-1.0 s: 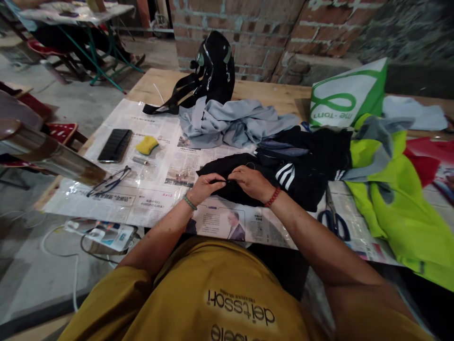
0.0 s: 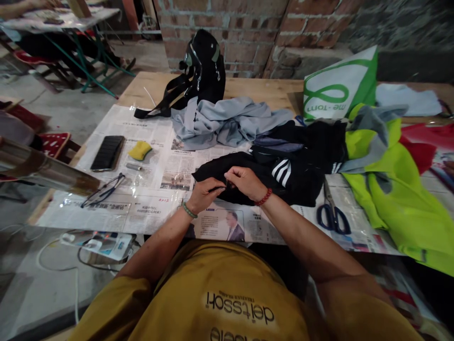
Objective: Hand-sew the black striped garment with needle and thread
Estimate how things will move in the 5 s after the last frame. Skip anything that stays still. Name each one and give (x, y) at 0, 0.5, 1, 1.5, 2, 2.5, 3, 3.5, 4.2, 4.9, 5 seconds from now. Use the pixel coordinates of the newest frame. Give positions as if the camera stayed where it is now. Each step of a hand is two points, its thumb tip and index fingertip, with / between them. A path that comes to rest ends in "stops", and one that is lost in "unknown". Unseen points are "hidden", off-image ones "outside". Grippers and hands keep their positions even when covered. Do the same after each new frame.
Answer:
sewing needle with thread: (226, 181) (221, 184) (222, 184) (225, 186) (225, 185) (227, 183) (226, 182) (224, 183) (256, 143) (307, 90) (286, 113)
left hand: (224, 189)/(227, 189) (219, 183)/(219, 182) (221, 184)/(221, 183) (224, 187)/(224, 186) (224, 186)/(224, 186) (226, 185)/(223, 187) (225, 184)/(222, 187) (223, 184)/(222, 187) (222, 186)/(221, 184) (219, 184)/(217, 182) (217, 183)/(216, 182)
right hand: (225, 174)/(229, 181) (234, 170)/(228, 169) (226, 192)/(223, 186) (228, 188)/(224, 187) (228, 186)/(226, 186) (232, 184)/(230, 185) (230, 181)/(229, 182) (229, 183)/(225, 186) (251, 145)/(253, 145) (297, 96)/(295, 100) (282, 114)/(284, 115)

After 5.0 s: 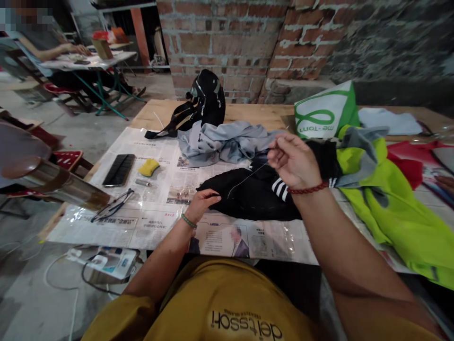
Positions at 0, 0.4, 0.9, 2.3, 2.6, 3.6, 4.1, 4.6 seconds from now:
sewing needle with thread: (278, 138) (222, 207) (222, 202) (224, 193) (225, 196) (225, 192) (225, 191) (235, 177)
right hand: (275, 139)/(276, 140) (225, 209)/(223, 211) (224, 205)/(223, 209) (242, 191)/(239, 190) (230, 184)/(227, 193) (226, 189)/(226, 191) (226, 191)/(226, 189) (234, 174)/(236, 177)

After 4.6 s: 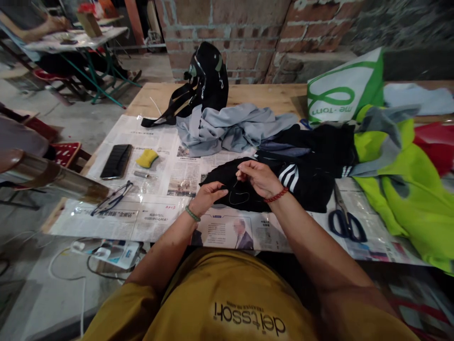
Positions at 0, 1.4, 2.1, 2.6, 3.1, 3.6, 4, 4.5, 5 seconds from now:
sewing needle with thread: (239, 168) (256, 135) (226, 186) stops
right hand: (238, 165)/(240, 168) (257, 131)/(255, 133) (237, 188)/(225, 187) (235, 187)/(225, 188) (230, 184)/(230, 182) (227, 181)/(229, 187) stops

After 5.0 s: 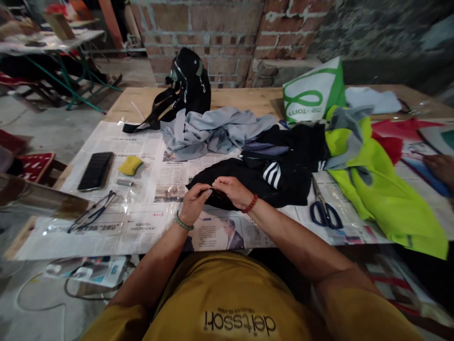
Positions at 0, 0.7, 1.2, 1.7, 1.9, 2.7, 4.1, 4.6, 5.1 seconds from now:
black garment with white stripes: (250, 181) (254, 182) (254, 183) (254, 182) (253, 182) (253, 183) (254, 190) (256, 192) (256, 187)
sewing needle with thread: (212, 188) (220, 189) (218, 191) (220, 189) (220, 188) (216, 195) (217, 219) stops
left hand: (212, 191)/(213, 189) (215, 191)/(216, 190) (216, 192)/(216, 192) (217, 193)/(218, 193) (217, 193)/(218, 192) (212, 188)/(210, 186) (206, 190)/(201, 187) stops
right hand: (213, 184)/(218, 190) (216, 184)/(218, 187) (219, 183)/(220, 186) (217, 183)/(222, 190) (218, 184)/(221, 190) (223, 178)/(218, 180) (267, 195)/(262, 187) (269, 194)/(268, 182) (267, 190)/(267, 179)

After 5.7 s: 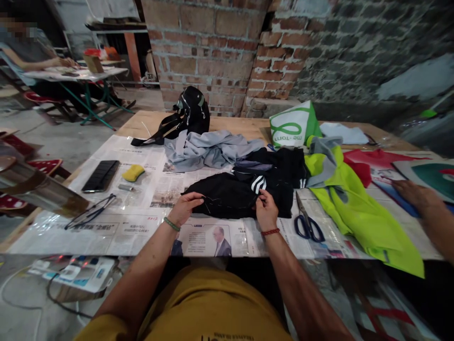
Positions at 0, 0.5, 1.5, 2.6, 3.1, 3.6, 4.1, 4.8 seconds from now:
sewing needle with thread: (208, 207) (208, 207) (197, 196) (206, 188) (227, 163) (241, 143) (233, 154) (234, 181)
right hand: (258, 199)/(258, 190) (224, 212)/(219, 207) (205, 201)/(202, 203) (210, 193)/(208, 196) (228, 159)/(230, 162) (238, 142)/(240, 145) (233, 152)/(235, 156) (232, 180)/(232, 181)

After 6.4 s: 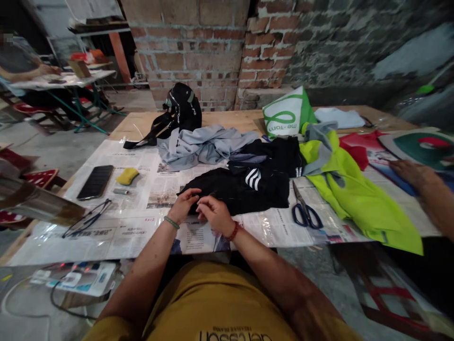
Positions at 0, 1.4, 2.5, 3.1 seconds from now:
sewing needle with thread: (198, 203) (246, 196) hidden hidden
left hand: (200, 197)/(201, 191) (196, 194)/(198, 190) (198, 230)/(201, 222) (189, 186)/(185, 181)
right hand: (203, 203)/(201, 202) (247, 196)/(246, 195) (238, 244)/(231, 246) (251, 218)/(246, 217)

